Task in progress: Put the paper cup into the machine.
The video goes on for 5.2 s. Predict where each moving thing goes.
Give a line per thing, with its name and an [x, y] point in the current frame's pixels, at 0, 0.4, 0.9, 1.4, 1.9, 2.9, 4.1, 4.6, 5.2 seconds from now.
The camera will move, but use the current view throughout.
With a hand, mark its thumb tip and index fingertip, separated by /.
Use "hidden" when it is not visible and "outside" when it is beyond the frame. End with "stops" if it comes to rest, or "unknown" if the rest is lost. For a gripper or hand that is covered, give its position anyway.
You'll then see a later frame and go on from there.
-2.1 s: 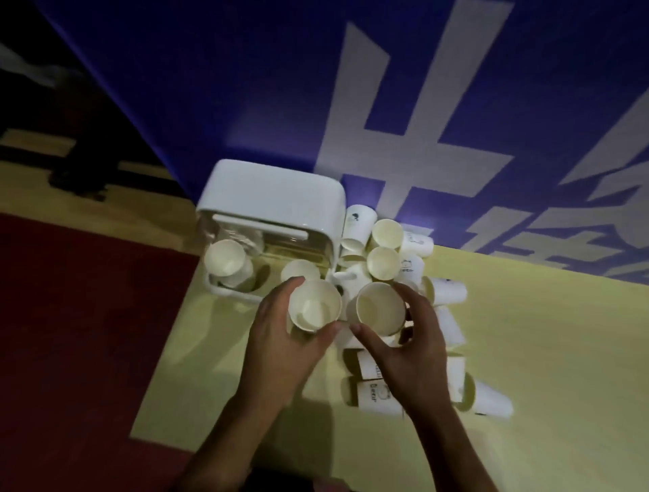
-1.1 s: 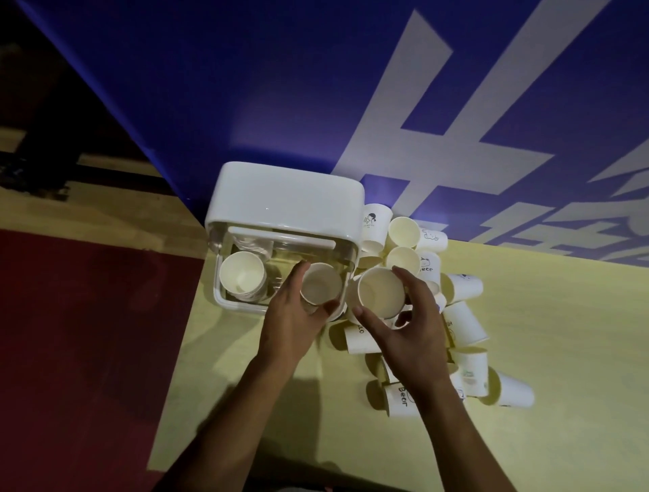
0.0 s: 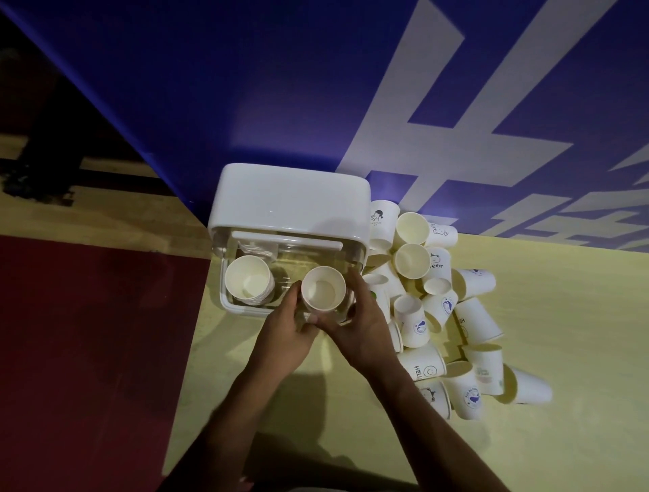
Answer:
white paper cup: [323, 289] [327, 270] [329, 251] [332, 253] hidden hidden hidden hidden hidden
stack of white paper cups: [320, 308] [325, 293] [329, 260] stops
white paper cup: [527, 387] [527, 387] [527, 387] [527, 387] [527, 387] [546, 365] [329, 311] [328, 292] [316, 293]
paper cup with faint green print: [487, 368] [487, 368] [487, 368] [487, 368] [487, 368] [487, 368] [448, 323] [406, 301] [341, 292]
left hand: [318, 320]/[309, 280] [320, 312]/[321, 268] [315, 277]/[322, 263] [333, 310]/[321, 276] [492, 385]/[487, 337] [570, 385]/[534, 345] [355, 326]/[326, 285] [350, 310]/[324, 269] [319, 300]/[308, 276]
right hand: [309, 315]/[340, 269] [316, 303]/[338, 263] [325, 283]/[328, 263] [371, 323]/[364, 290] [519, 398]/[519, 369] [585, 391]/[577, 368] [430, 339]/[457, 311] [389, 313]/[417, 283] [325, 309]/[348, 271]

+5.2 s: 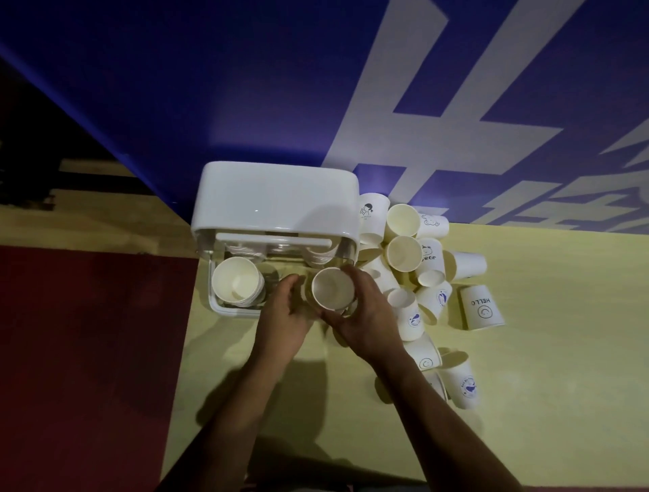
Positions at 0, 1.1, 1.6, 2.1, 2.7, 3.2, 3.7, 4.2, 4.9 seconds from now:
paper cup with faint green print: [333, 290] [319, 291] [319, 291] [319, 291] [319, 291] [319, 291] hidden hidden hidden
paper cup with blue logo: [407, 313] [407, 313] [414, 317] [453, 294] [462, 308] [354, 326] [282, 332] [281, 321] [322, 291]
paper cup with HELLO smiley: [481, 306] [481, 306] [481, 306] [514, 306] [534, 304] [422, 300] [329, 290] [318, 291] hidden
left hand: [311, 299]/[299, 274] [390, 316]/[382, 291] [424, 319]/[414, 288] [476, 308]/[443, 270] [476, 313]/[456, 287] [364, 323]/[341, 292] [297, 347]/[261, 310] [299, 342]/[269, 300] [336, 306]/[317, 270]
right hand: [317, 308]/[339, 268] [421, 333]/[419, 324] [505, 367]/[502, 359] [502, 324]/[528, 323] [530, 318]/[562, 296] [413, 318]/[436, 274] [316, 312]/[335, 267] [314, 308]/[323, 272] [329, 299]/[333, 273]

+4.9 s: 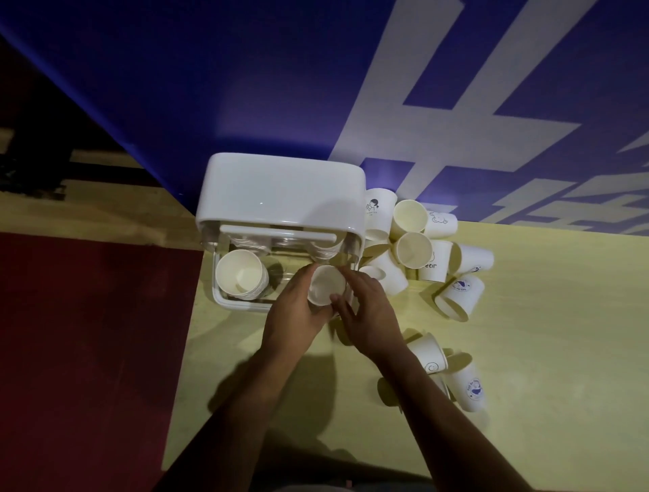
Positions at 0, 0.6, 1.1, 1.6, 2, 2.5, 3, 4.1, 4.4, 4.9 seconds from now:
paper cup with blue logo: [461, 296] [461, 296] [461, 296] [471, 295] [480, 313] [458, 322] [404, 306] [327, 286] [314, 285] hidden
paper cup with blue logo: [473, 259] [473, 259] [473, 259] [473, 259] [473, 259] [464, 261] [476, 298] [377, 287] [344, 284] [323, 285]
left hand: [340, 301]/[322, 265] [343, 306]/[309, 269] [473, 326]/[446, 284] [481, 312]/[452, 298] [508, 320]/[463, 287] [489, 330]/[451, 301] [433, 324]/[400, 284] [345, 303]/[320, 264] [308, 308]/[299, 266] [303, 289]/[309, 266]
right hand: [333, 294]/[338, 269] [353, 290]/[351, 274] [501, 344]/[492, 339] [542, 377]/[534, 373] [500, 287]/[512, 263] [463, 274]/[472, 251] [468, 316]/[496, 270] [359, 304]/[392, 265] [326, 301]/[352, 261] [314, 297]/[335, 262]

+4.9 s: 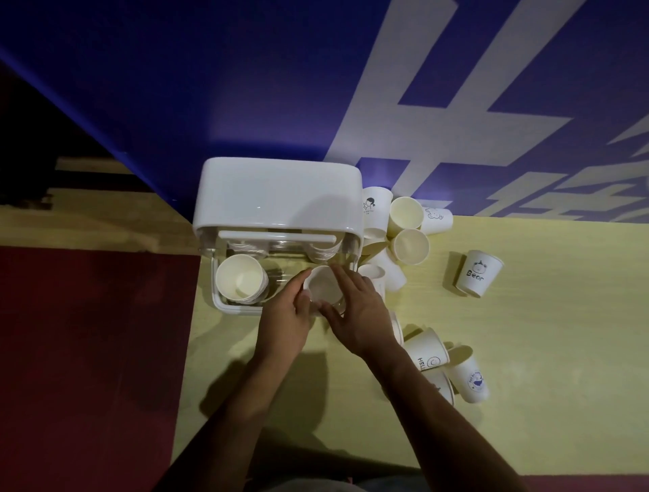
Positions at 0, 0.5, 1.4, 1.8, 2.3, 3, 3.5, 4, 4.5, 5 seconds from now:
white paper cup: [411, 246] [411, 246] [423, 254] [470, 292] [462, 311] [334, 304] [328, 286] [331, 285] hidden hidden
paper cup with Beer cartoon: [478, 274] [478, 274] [478, 274] [478, 274] [507, 272] [428, 298] [406, 296] [369, 284] [330, 287] [322, 286]
left hand: [304, 291]/[308, 267] [321, 291]/[314, 268] [425, 269]/[414, 234] [493, 302]/[462, 266] [483, 318]/[459, 282] [363, 323]/[321, 281] [346, 306]/[324, 261] [349, 309]/[325, 259] [307, 283]/[313, 267] [310, 300]/[306, 284]
right hand: [316, 299]/[335, 263] [354, 299]/[359, 278] [527, 334]/[521, 330] [506, 265]/[511, 268] [476, 246]/[476, 265] [402, 311]/[426, 273] [391, 308]/[416, 274] [357, 303]/[384, 265] [325, 303]/[344, 268] [329, 298]/[332, 261]

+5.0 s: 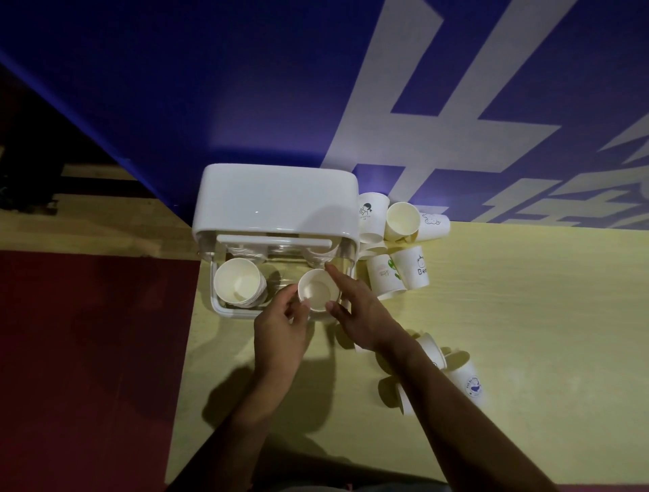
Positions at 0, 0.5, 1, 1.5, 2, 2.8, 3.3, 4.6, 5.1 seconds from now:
paper cup with green logo: [384, 275] [384, 275] [391, 274] [435, 297] [437, 305] [336, 312] [321, 288] hidden hidden
paper cup with Beer cartoon: [411, 267] [411, 267] [411, 267] [411, 267] [461, 261] [417, 302] [394, 301] [316, 290] [319, 289]
left hand: [306, 304]/[303, 288] [400, 309]/[383, 277] [405, 284]/[378, 274] [456, 300]/[427, 279] [458, 296]/[418, 281] [366, 325]/[326, 285] [338, 305]/[316, 263] [300, 295]/[302, 275] [326, 311]/[317, 290]
right hand: [326, 302]/[329, 265] [421, 311]/[413, 316] [502, 337]/[494, 339] [461, 265]/[473, 249] [453, 249]/[469, 239] [402, 318]/[433, 280] [382, 320]/[415, 280] [308, 307]/[328, 267] [361, 316]/[373, 291]

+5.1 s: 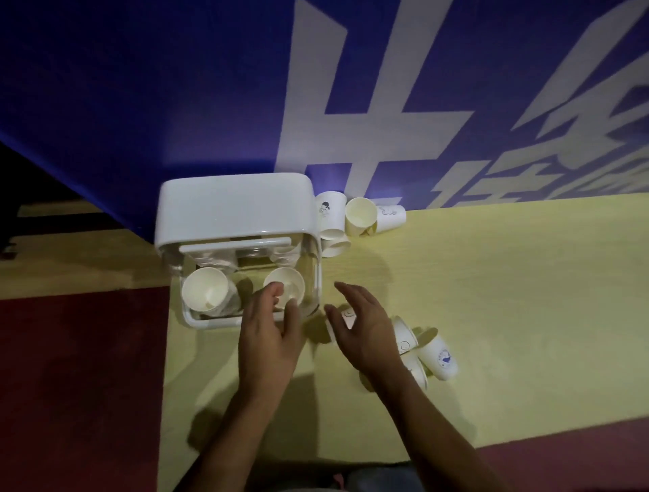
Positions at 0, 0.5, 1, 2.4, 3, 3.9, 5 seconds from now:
paper cup with Beer cartoon: [415, 371] [416, 379] [414, 353] [272, 310] [285, 287] hidden hidden
paper cup with blue logo: [437, 355] [437, 355] [437, 355] [346, 301] [334, 280] [287, 286] [277, 289]
paper cup with HELLO smiley: [342, 321] [342, 321] [342, 321] [342, 321] [342, 321] [342, 321] [360, 300]
left hand: [292, 303]/[283, 286] [430, 393]/[425, 347] [434, 371]/[410, 334] [300, 329]/[256, 290] [298, 301]/[270, 264] [268, 291]/[269, 268] [364, 310]/[351, 284]
right hand: [328, 304]/[337, 281] [478, 364]/[485, 346] [466, 360]/[477, 337] [330, 327]/[354, 272] [315, 298]/[340, 254] [272, 303]/[289, 264] [420, 320]/[434, 327]

